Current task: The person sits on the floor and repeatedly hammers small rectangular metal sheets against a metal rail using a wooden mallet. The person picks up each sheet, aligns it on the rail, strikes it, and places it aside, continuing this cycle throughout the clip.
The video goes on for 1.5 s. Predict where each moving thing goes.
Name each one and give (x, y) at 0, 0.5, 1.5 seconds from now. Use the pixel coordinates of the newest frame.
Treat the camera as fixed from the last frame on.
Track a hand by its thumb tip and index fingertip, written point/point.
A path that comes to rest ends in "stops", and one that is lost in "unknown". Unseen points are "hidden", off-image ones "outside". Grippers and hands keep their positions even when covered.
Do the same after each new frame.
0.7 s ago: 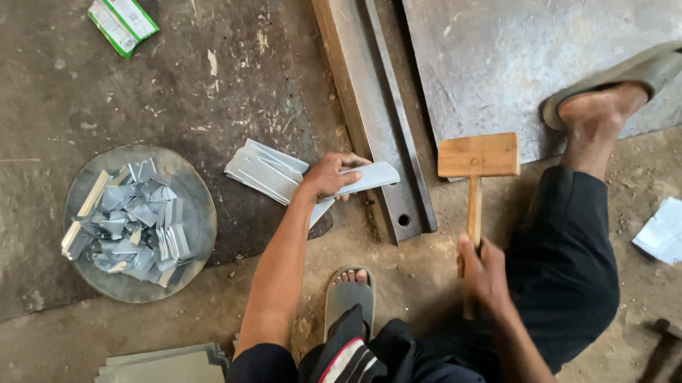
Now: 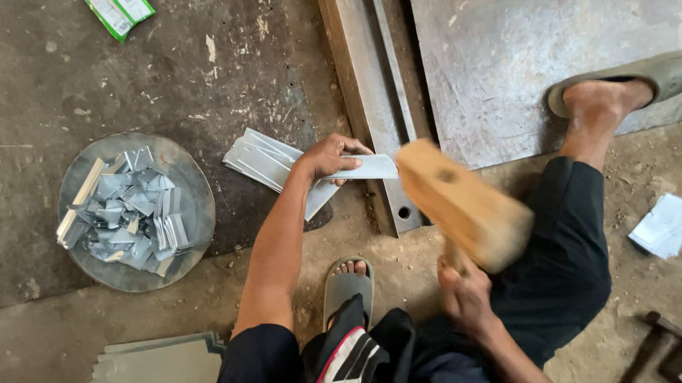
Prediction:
wooden mallet: (460, 213) (444, 185) (431, 164)
left hand: (359, 165)/(373, 156) (362, 167)/(377, 154) (362, 164)/(356, 155)
right hand: (445, 263)/(441, 269) (444, 257)/(442, 272) (439, 229)/(432, 255)

